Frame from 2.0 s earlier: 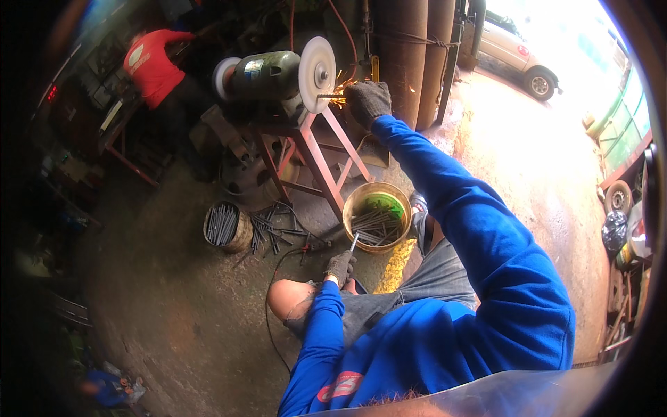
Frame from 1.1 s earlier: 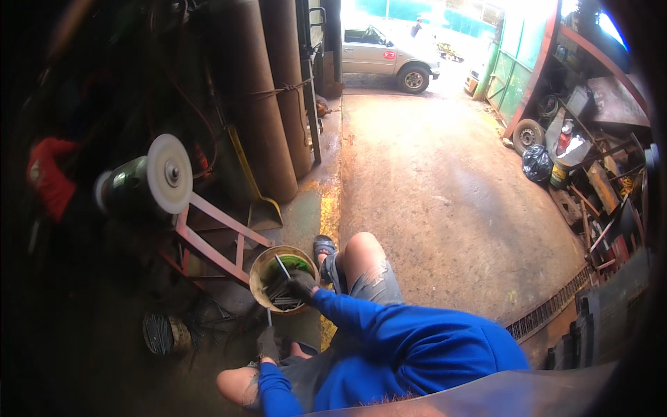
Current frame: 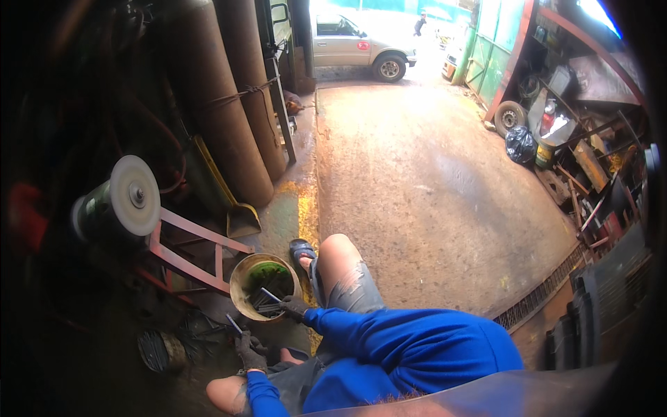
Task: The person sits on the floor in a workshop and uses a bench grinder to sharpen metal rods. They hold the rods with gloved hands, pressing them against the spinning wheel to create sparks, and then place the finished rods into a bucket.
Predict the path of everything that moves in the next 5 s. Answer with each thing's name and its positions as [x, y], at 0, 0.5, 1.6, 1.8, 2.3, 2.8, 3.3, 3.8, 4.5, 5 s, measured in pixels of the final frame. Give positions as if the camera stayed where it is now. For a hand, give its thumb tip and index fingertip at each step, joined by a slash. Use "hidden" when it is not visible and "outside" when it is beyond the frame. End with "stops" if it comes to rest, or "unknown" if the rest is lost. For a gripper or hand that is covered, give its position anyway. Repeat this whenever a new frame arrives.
short metal rod: [278, 300] [247, 247] [166, 204] [166, 206] [164, 204] [164, 203] [162, 235] [163, 232] [184, 235] [187, 248]
short metal rod: [239, 329] [249, 321] [249, 327] [250, 326] [249, 326] [251, 327] [251, 328] [253, 324] [252, 325] [243, 332]
left hand: [246, 332]/[247, 333] [251, 328]/[257, 329] [253, 330]/[258, 335] [254, 330]/[259, 335] [253, 331]/[258, 335] [254, 330]/[260, 335] [255, 329]/[260, 334] [255, 327]/[261, 332] [257, 329]/[261, 334] [248, 335]/[253, 338]
right hand: [278, 303]/[279, 305] [249, 253]/[250, 256] [175, 205]/[177, 202] [174, 206]/[176, 203] [172, 205]/[173, 200] [170, 203]/[174, 199] [166, 242]/[161, 237] [163, 241]/[162, 236] [186, 252]/[179, 243] [187, 251]/[183, 250]

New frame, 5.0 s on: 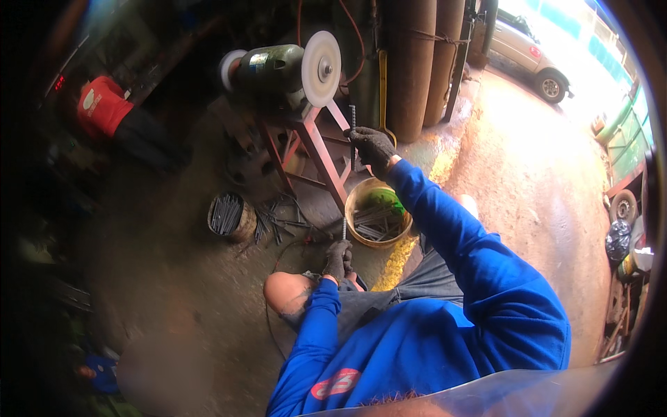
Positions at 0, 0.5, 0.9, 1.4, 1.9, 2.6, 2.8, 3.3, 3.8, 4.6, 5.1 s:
short metal rod: [352, 137] [370, 144] [377, 148] [368, 120] [331, 109] [323, 110] stops
short metal rod: [344, 237] [324, 242] [315, 247] [325, 257] [327, 255] [326, 256] [328, 255] [332, 250] stops
left hand: [347, 241]/[349, 247] [326, 243]/[334, 246] [315, 250]/[325, 253] [325, 259]/[334, 259] [328, 259]/[337, 260] [328, 258]/[336, 259] [329, 257]/[336, 258] [334, 253]/[341, 254] stops
right hand: [352, 138]/[346, 137] [369, 150]/[360, 146] [379, 153]/[366, 147] [370, 128]/[359, 129] [328, 113]/[326, 111] [318, 116]/[321, 114] [318, 114]/[320, 112] [327, 111]/[324, 110] [326, 105]/[322, 105] [320, 115]/[316, 113] [324, 111]/[320, 109]

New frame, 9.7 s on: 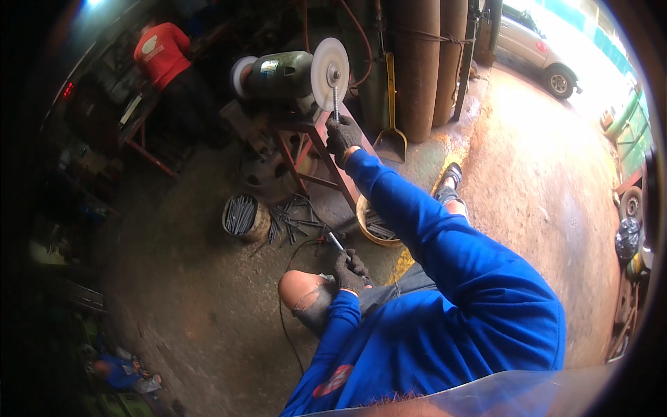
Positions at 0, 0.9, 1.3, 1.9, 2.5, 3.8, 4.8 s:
short metal rod: [337, 116] [329, 115] [329, 116] [346, 122] [341, 123] [334, 113] [394, 214]
short metal rod: [342, 249] [341, 249] [342, 249] [342, 248] [344, 249] [343, 249] [344, 235]
right hand: [325, 121]/[327, 123] [327, 119]/[322, 117] [323, 120]/[322, 123] [340, 127]/[337, 129] [335, 143]/[330, 139] [328, 120]/[322, 120] [396, 230]/[392, 227]

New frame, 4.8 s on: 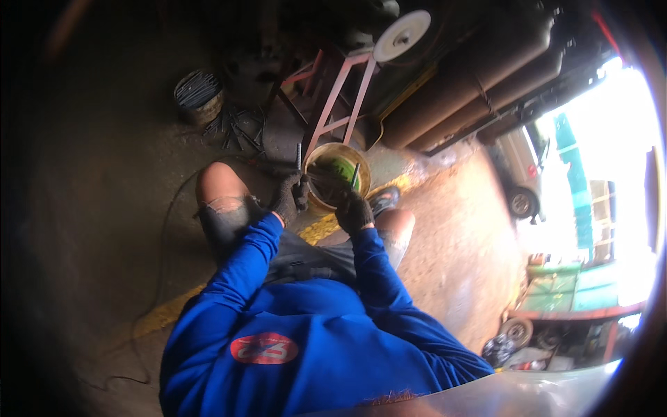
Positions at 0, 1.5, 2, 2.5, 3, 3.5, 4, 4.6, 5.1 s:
short metal rod: [353, 183] [384, 69] [383, 69] [366, 82] [382, 67] [375, 66] [387, 91] [391, 74] [379, 69]
short metal rod: [298, 169] [284, 177] [283, 176] [284, 177] [283, 178] [286, 176] [285, 178] [286, 177] [291, 174]
left hand: [298, 175]/[304, 181] [284, 179]/[291, 186] stops
right hand: [344, 198]/[342, 193] [372, 74]/[371, 75] [380, 66]/[380, 68] [359, 83]/[361, 87] [379, 68]/[377, 63] [363, 67]/[358, 67] [383, 94]/[378, 88] [389, 78]/[383, 75] [363, 66]/[359, 68]

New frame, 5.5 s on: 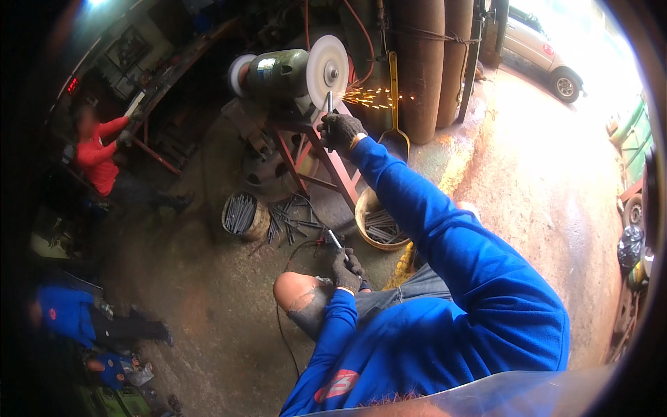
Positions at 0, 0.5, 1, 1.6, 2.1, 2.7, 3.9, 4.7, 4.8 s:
short metal rod: [330, 113] [333, 112] [335, 114] [344, 108] [353, 114] [361, 100] [352, 90] stops
right hand: [324, 126]/[323, 128] [329, 119]/[328, 121] [328, 133]/[330, 130] [330, 123]/[329, 124] [350, 122]/[346, 117] [361, 105]/[364, 103] [361, 91]/[363, 91] stops

